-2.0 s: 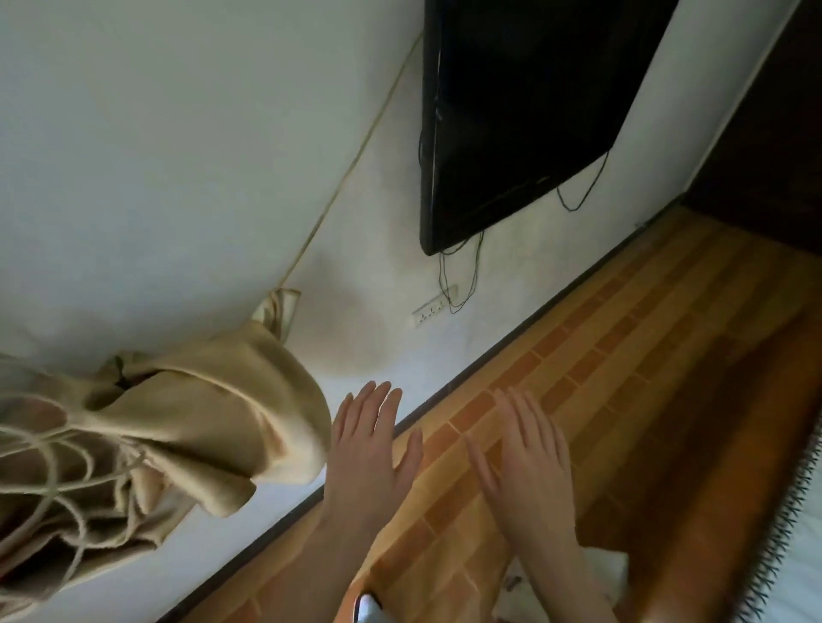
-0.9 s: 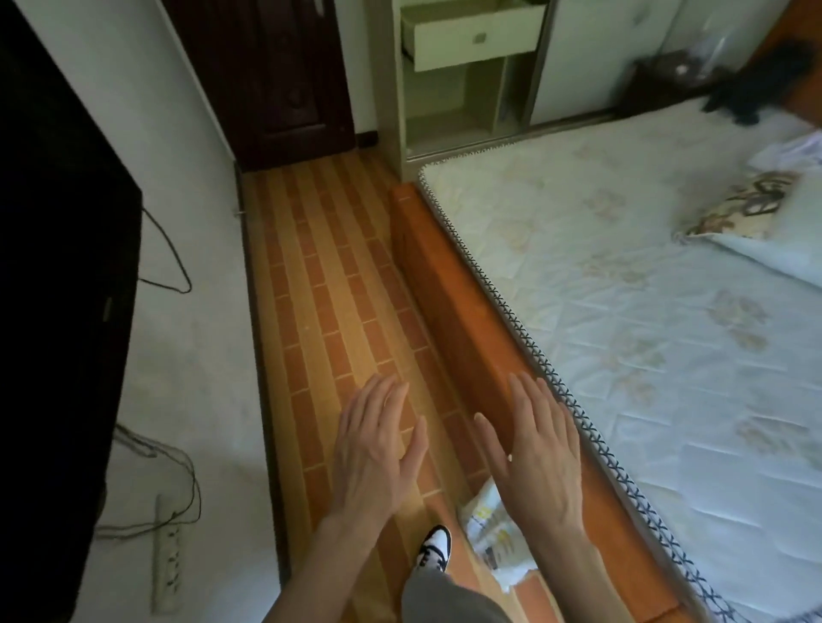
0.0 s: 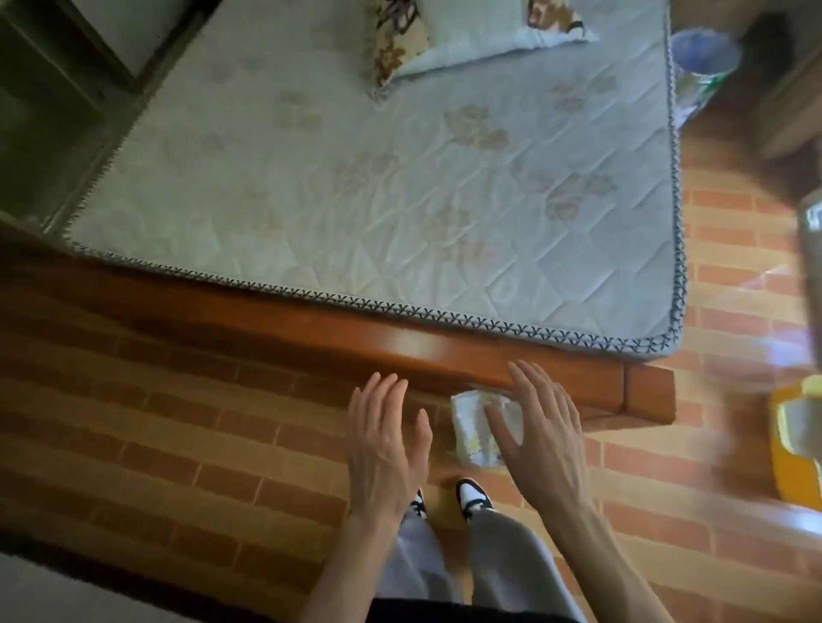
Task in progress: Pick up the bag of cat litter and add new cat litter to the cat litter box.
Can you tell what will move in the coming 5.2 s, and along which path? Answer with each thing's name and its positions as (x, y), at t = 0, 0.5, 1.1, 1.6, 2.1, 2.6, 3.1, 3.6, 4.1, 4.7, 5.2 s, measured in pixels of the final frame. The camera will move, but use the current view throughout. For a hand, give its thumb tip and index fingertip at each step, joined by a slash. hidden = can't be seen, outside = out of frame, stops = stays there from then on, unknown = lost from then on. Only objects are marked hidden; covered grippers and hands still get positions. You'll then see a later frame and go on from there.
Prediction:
white and yellow cat litter bag: (483, 428) (483, 428) (483, 428) (483, 428) (489, 453) (534, 458) (589, 474) (654, 498) (718, 517) (771, 510) (764, 488)
left hand: (419, 410)/(402, 383) (451, 410)/(445, 394) (470, 417)/(465, 402) (470, 410)/(468, 390) (474, 433)/(472, 432) (505, 456)/(511, 456) (564, 464)/(574, 464) (635, 489)/(646, 491) (712, 492)/(709, 484) (777, 485)/(773, 481) (789, 481)/(781, 479)
right hand: (492, 404)/(514, 366) (500, 429)/(522, 408) (503, 422)/(519, 403) (501, 422)/(508, 411) (511, 445)/(512, 443) (555, 469)/(560, 468) (655, 483)/(657, 511) (691, 501)/(668, 501) (777, 513)/(758, 514) outside/(819, 507) outside

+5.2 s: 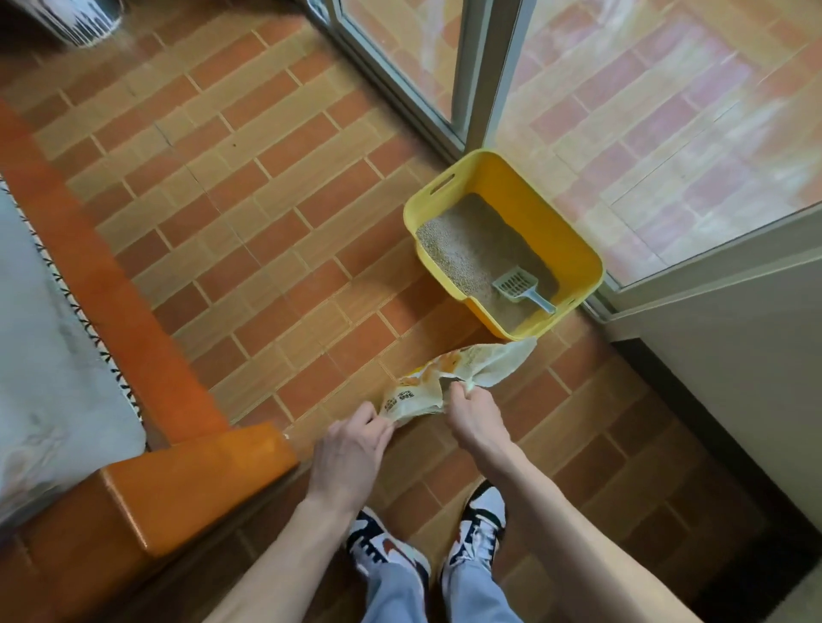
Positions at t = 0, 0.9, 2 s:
white and yellow cat litter bag: (452, 375) (449, 372) (443, 356)
left hand: (392, 428)/(382, 436) (393, 404)/(388, 408) (392, 426)/(388, 406)
right hand: (459, 384)/(450, 408) (420, 348)/(417, 396) (421, 382)/(423, 408)

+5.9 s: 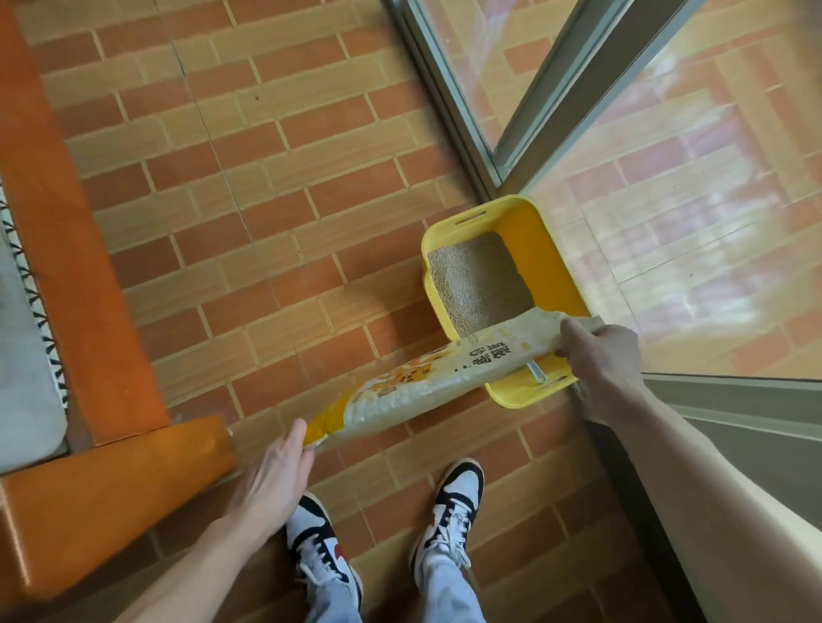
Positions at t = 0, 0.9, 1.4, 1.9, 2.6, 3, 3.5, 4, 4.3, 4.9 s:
white and yellow cat litter bag: (447, 370) (430, 333) (427, 325) (447, 296) (445, 280) (447, 308) (433, 316) (438, 281) (447, 281) (460, 309)
left hand: (306, 444)/(301, 436) (293, 395)/(286, 402) (288, 363)/(278, 368) (306, 333)/(295, 340) (302, 327)/(294, 333) (299, 344)/(289, 349) (283, 347)/(271, 354) (297, 328)/(284, 332) (305, 320)/(295, 324) (317, 332)/(308, 337)
right hand: (563, 325)/(559, 350) (565, 294)/(561, 313) (563, 298)/(555, 318) (577, 260)/(569, 282) (572, 241)/(563, 264) (583, 281)/(576, 306) (572, 285)/(565, 309) (574, 240)/(564, 263) (579, 243)/(569, 266) (596, 297)/(591, 319)

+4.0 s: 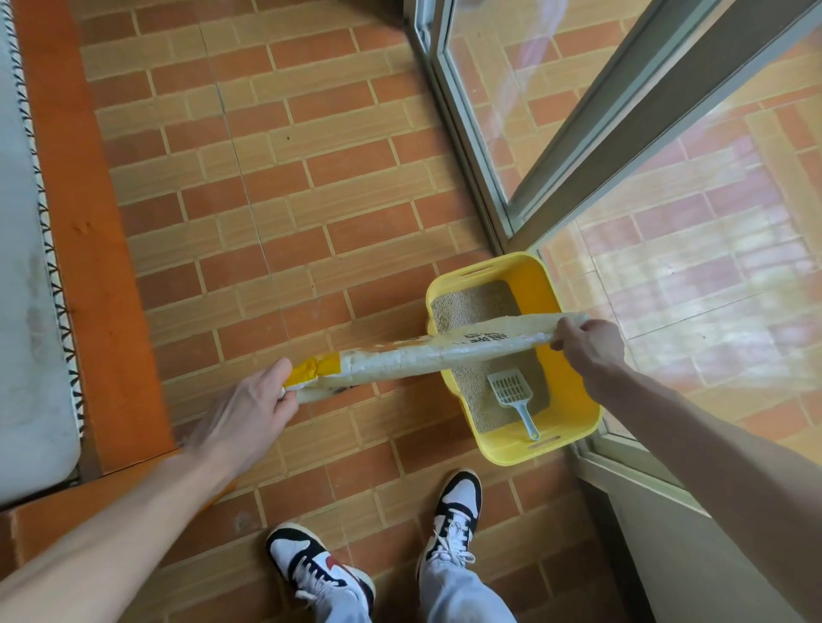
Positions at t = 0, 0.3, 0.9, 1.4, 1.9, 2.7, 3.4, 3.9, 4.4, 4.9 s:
white and yellow cat litter bag: (426, 355) (436, 354) (446, 382) (429, 398) (441, 362) (491, 371) (501, 387) (491, 411) (478, 390) (470, 341)
left hand: (291, 390)/(276, 398) (298, 384)/(287, 390) (307, 398)/(297, 405) (281, 410)/(271, 422) (297, 378)/(288, 385) (348, 377)/(345, 382) (361, 392)/(359, 397) (348, 405)/(348, 412) (335, 398)/(333, 399) (333, 372)/(327, 373)
right hand: (565, 322)/(555, 342) (570, 324)/(560, 344) (584, 378)/(577, 399) (560, 394)/(553, 416) (570, 362)/(561, 382) (624, 368)/(610, 391) (638, 399)/(623, 421) (616, 422)/(606, 445) (599, 387)/(588, 408) (599, 313)/(588, 338)

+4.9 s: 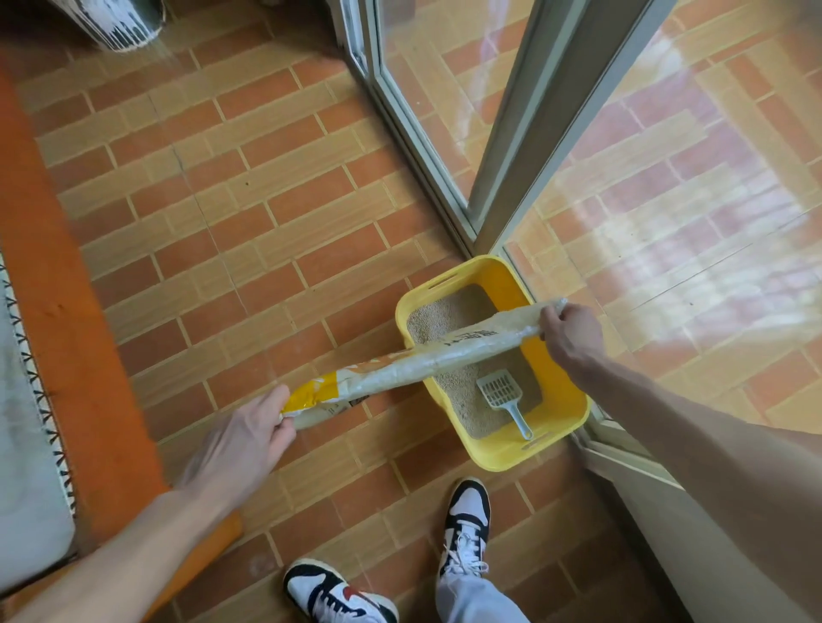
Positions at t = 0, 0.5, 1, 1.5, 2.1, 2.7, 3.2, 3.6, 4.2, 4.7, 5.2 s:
white and yellow cat litter bag: (421, 361) (436, 361) (425, 418) (407, 424) (419, 408) (418, 433) (416, 441) (411, 449) (375, 470) (292, 521) outside
left hand: (288, 416)/(279, 420) (301, 402)/(295, 408) (284, 447)/(276, 461) (259, 470)/(246, 484) (282, 467)/(270, 477) (286, 478)/(280, 481) (320, 492)/(318, 496) (389, 517)/(378, 466) (365, 518)/(374, 505) (272, 604)/(272, 567) outside
right hand: (549, 310)/(544, 336) (571, 330)/(570, 357) (561, 393)/(564, 422) (543, 381)/(542, 409) (556, 362)/(557, 390) (540, 395)/(533, 424) (460, 438)/(453, 462) (419, 474)/(439, 521) (337, 540)/(354, 549) (375, 471)/(359, 452) outside

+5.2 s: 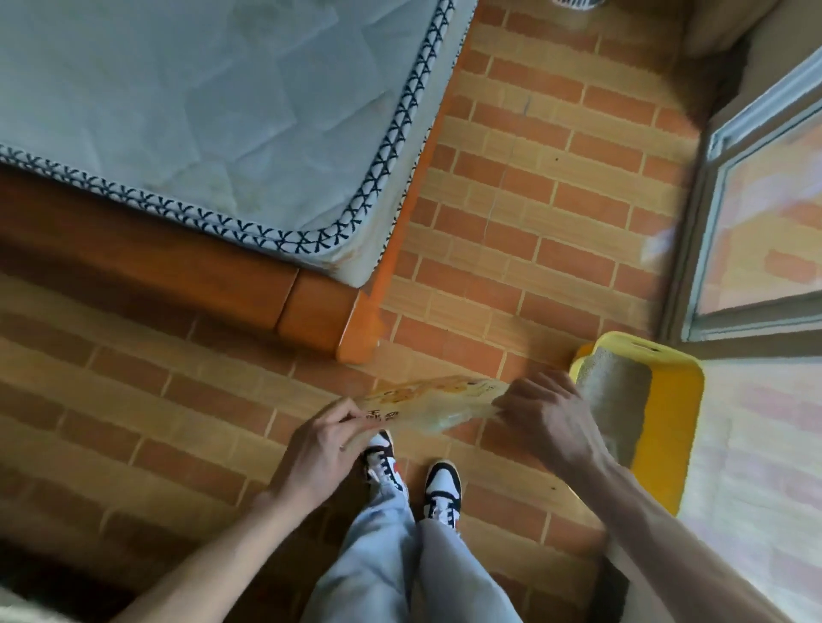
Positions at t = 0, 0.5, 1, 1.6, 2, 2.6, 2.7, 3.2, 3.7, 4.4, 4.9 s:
white and yellow cat litter bag: (428, 402) (284, 455) (102, 490) outside outside outside outside outside (70, 341) (96, 318) (99, 306)
left hand: (373, 438)/(381, 425) (196, 487)/(188, 480) outside outside outside outside outside outside (20, 340)/(16, 337) (63, 297)/(54, 296) (65, 282)/(70, 276)
right hand: (499, 419)/(500, 406) (373, 448)/(373, 442) (191, 461)/(201, 455) outside outside outside outside (34, 386)/(41, 384) (103, 368)/(111, 368) (135, 320)/(144, 325) (138, 311)/(146, 303)

